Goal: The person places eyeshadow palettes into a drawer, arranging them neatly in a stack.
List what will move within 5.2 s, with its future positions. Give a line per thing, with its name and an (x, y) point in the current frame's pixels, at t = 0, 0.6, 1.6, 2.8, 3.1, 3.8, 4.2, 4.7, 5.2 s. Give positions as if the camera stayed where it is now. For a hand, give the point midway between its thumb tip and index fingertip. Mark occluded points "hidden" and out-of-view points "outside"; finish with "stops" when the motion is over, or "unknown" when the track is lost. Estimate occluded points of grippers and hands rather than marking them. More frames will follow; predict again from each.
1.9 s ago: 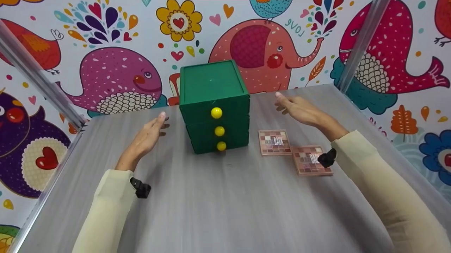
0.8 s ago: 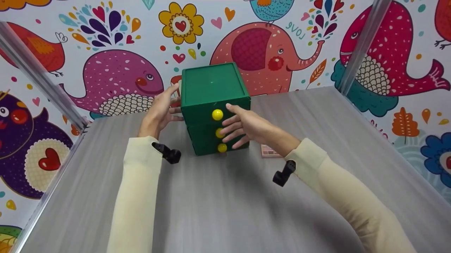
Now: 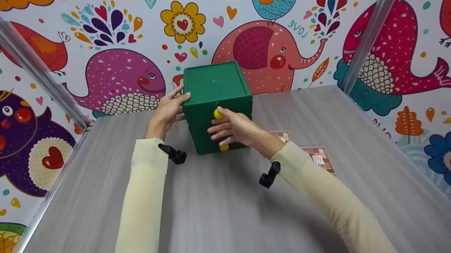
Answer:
green drawer with yellow knob: (218, 111) (219, 113) (221, 122) (224, 131) (225, 133) (227, 139) stops
right hand: (215, 119) (216, 122) (220, 133) (224, 149) (225, 155) (229, 168) (225, 172) (243, 181) (278, 164)

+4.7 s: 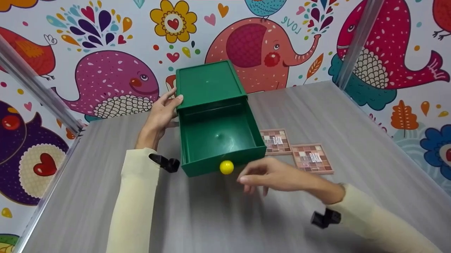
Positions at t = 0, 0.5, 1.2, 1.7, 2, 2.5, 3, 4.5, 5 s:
pink square eyeshadow palette: (312, 158) (312, 158) (312, 158) (312, 158) (312, 158) (310, 160) (312, 158) (289, 124) (264, 114)
right hand: (240, 183) (275, 164) (309, 156) (311, 160) (315, 162) (314, 162) (316, 159) (294, 126) (269, 115)

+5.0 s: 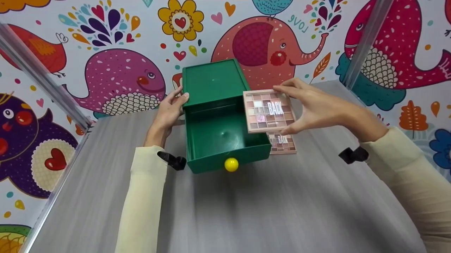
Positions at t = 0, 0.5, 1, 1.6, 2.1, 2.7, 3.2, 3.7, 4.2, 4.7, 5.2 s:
pink square eyeshadow palette: (269, 111) (246, 108) (226, 117) (218, 129) (219, 132) stops
right hand: (274, 113) (252, 110) (231, 117) (223, 129) (227, 136) (229, 136) (225, 126) (243, 106) (271, 104) (283, 125) (282, 140)

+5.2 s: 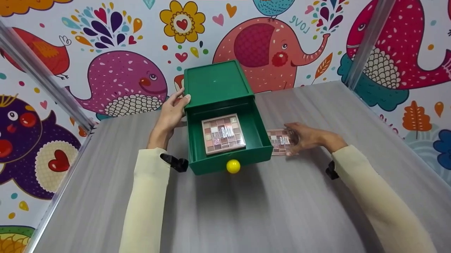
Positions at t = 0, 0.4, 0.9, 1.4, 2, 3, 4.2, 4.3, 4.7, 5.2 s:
pink square eyeshadow palette: (282, 142) (281, 143) (281, 142) (282, 144) (285, 138) (288, 112) (243, 115) (238, 119) (224, 132) (221, 133)
right hand: (284, 141) (284, 145) (284, 144) (286, 145) (290, 141) (293, 114) (249, 115) (245, 118) (232, 130) (229, 133)

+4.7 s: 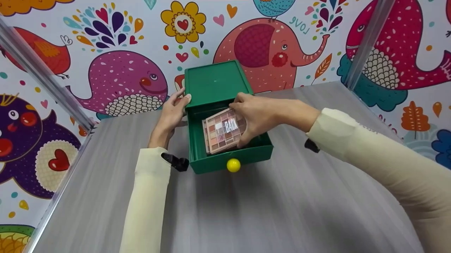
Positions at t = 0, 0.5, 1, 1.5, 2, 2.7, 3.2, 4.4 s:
green drawer with yellow knob: (231, 155) (231, 155) (231, 155) (231, 155) (231, 155) (231, 155) (229, 153) (224, 120)
pink square eyeshadow palette: (206, 138) (206, 138) (206, 138) (206, 138) (206, 138) (206, 138) (196, 142) hidden
pink square eyeshadow palette: (225, 131) (222, 132) (222, 133) (224, 133) (224, 133) (224, 133) (223, 131) (219, 107)
right hand: (233, 129) (230, 132) (230, 133) (227, 129) (228, 137) (232, 181) (225, 172) (222, 133)

